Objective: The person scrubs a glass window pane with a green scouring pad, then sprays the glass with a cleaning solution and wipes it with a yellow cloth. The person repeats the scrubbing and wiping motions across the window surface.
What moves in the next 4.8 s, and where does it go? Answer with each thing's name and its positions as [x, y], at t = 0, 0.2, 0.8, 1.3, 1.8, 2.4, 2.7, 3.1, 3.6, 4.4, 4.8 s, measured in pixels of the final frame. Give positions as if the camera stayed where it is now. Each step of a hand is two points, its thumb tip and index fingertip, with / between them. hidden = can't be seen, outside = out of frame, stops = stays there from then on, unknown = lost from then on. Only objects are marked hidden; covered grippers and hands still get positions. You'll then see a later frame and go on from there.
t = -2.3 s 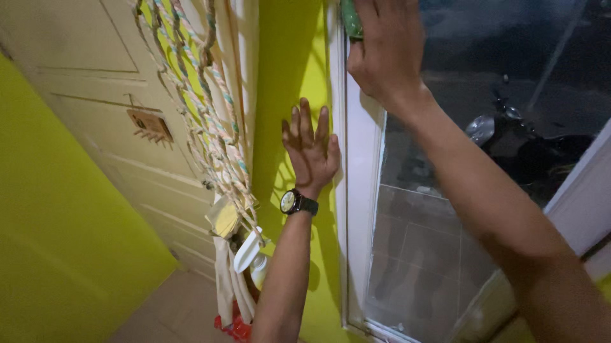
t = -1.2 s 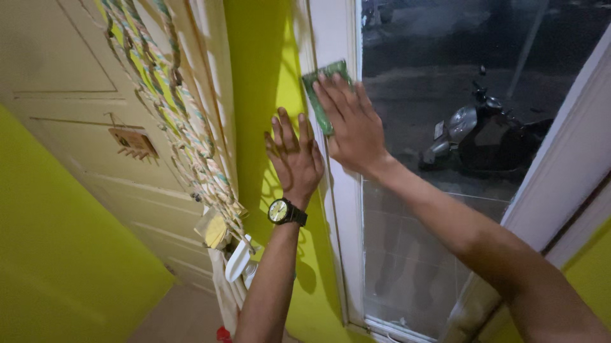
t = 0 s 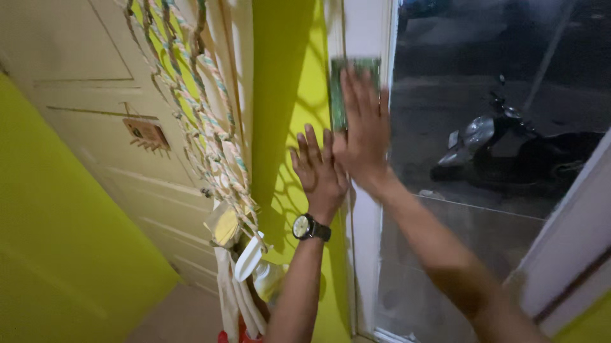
green scouring pad: [354, 91] [360, 126] [360, 124] [370, 106] [379, 154] [378, 196] [381, 150] [374, 203] [373, 184] [373, 174] [374, 171]
left hand: [335, 157]/[327, 131] [351, 178]/[335, 146] [345, 184]/[339, 160] [347, 186]/[342, 163] [350, 191]/[344, 169] [350, 192]/[345, 170] [348, 192]/[345, 170] [349, 194]/[342, 172] [349, 211]/[339, 188] stops
right hand: [345, 127]/[347, 75] [344, 148]/[353, 110] [357, 158]/[353, 109] [370, 140]/[359, 96] [373, 174]/[362, 146] [374, 214]/[367, 185] [373, 173]/[372, 143] [367, 225]/[365, 193] [367, 204]/[366, 170] [361, 196]/[365, 164] [365, 191]/[370, 162]

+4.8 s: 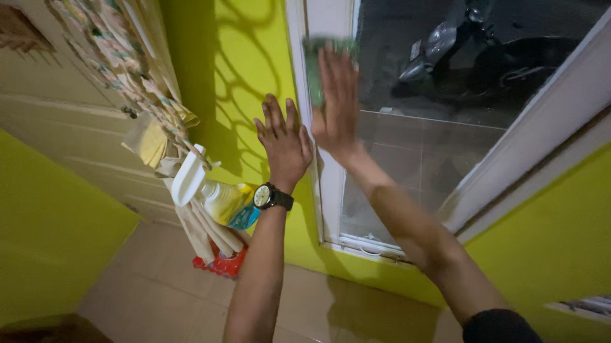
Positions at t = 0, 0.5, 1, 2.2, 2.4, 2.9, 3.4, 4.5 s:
green scouring pad: [329, 69] [329, 89] [329, 29] [330, 5] [327, 38] [323, 2] outside [332, 22]
left hand: [303, 129]/[287, 100] [303, 121]/[282, 93] [294, 63]/[267, 31] [289, 66]/[267, 37] [289, 69]/[267, 42] [285, 74]/[268, 44] [289, 80]/[272, 47] [287, 89]/[277, 58]
right hand: [319, 97]/[324, 55] [322, 114]/[323, 76] [322, 62]/[326, 12] [326, 47]/outside [339, 74]/[320, 24] [337, 38]/outside [333, 12]/outside [351, 71]/[306, 34]

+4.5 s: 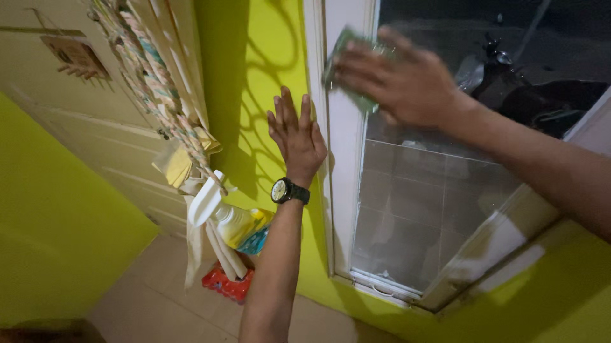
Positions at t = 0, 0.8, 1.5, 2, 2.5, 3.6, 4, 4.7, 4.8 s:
green scouring pad: [360, 70] [365, 73] [365, 80] [381, 42] [370, 110] [376, 30] [368, 109] [364, 129] [366, 108]
right hand: [374, 114]/[335, 78] [370, 102]/[339, 79] [372, 105]/[334, 87] [396, 81]/[356, 44] [388, 138]/[351, 115] [402, 73]/[358, 30] [385, 142]/[341, 122] [383, 155]/[342, 140] [382, 139]/[340, 117]

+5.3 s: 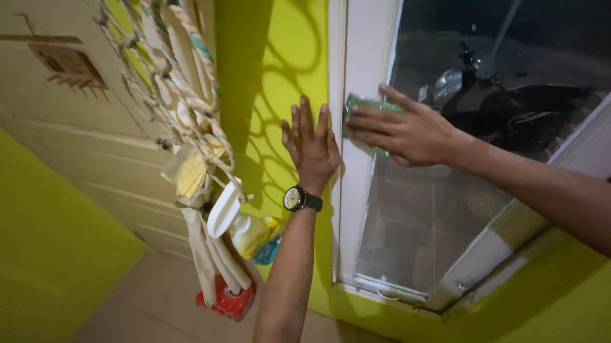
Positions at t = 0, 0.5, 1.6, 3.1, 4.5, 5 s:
green scouring pad: [375, 122] [379, 110] [382, 50] [380, 110] [380, 131] [388, 57]
right hand: [391, 149]/[352, 132] [385, 139]/[351, 119] [385, 98]/[354, 63] [391, 132]/[356, 123] [396, 146]/[359, 143] [398, 90]/[361, 70]

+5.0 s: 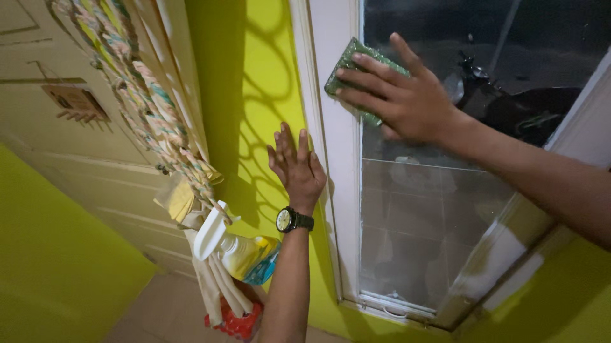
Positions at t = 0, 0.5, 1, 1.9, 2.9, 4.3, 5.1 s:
green scouring pad: [364, 81] [362, 123] [353, 148] [360, 111] [351, 68] [349, 112] [347, 151]
left hand: [309, 151]/[302, 131] [309, 151]/[302, 131] [309, 143]/[297, 123] [306, 128]/[293, 103] [308, 131]/[296, 106] [309, 136]/[302, 111] [318, 153]/[312, 125]
right hand: [378, 111]/[338, 95] [380, 142]/[340, 138] [367, 162]/[335, 159] [371, 142]/[336, 122] [365, 108]/[339, 61] [345, 136]/[339, 92] [339, 172]/[336, 132]

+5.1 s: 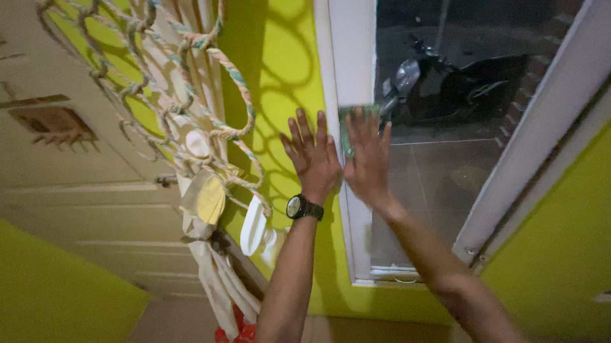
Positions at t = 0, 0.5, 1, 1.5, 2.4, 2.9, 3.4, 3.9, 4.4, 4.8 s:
green scouring pad: [360, 131] [356, 78] [356, 85] [355, 82] [346, 8] outside [347, 20] [348, 33] outside outside
left hand: [330, 139]/[321, 113] [329, 142]/[322, 117] [328, 141]/[321, 117] [329, 143]/[321, 120] [316, 77]/[295, 42] [308, 53]/[289, 12] [312, 59]/[293, 16] [313, 64]/[295, 24] [313, 66]/[293, 33] [310, 77]/[294, 43]
right hand: [353, 152]/[348, 115] [343, 107]/[341, 62] [348, 114]/[340, 68] [348, 114]/[341, 64] [340, 53]/outside [338, 22]/outside [342, 62]/[326, 1] [338, 73]/[327, 7] outside [336, 27]/outside

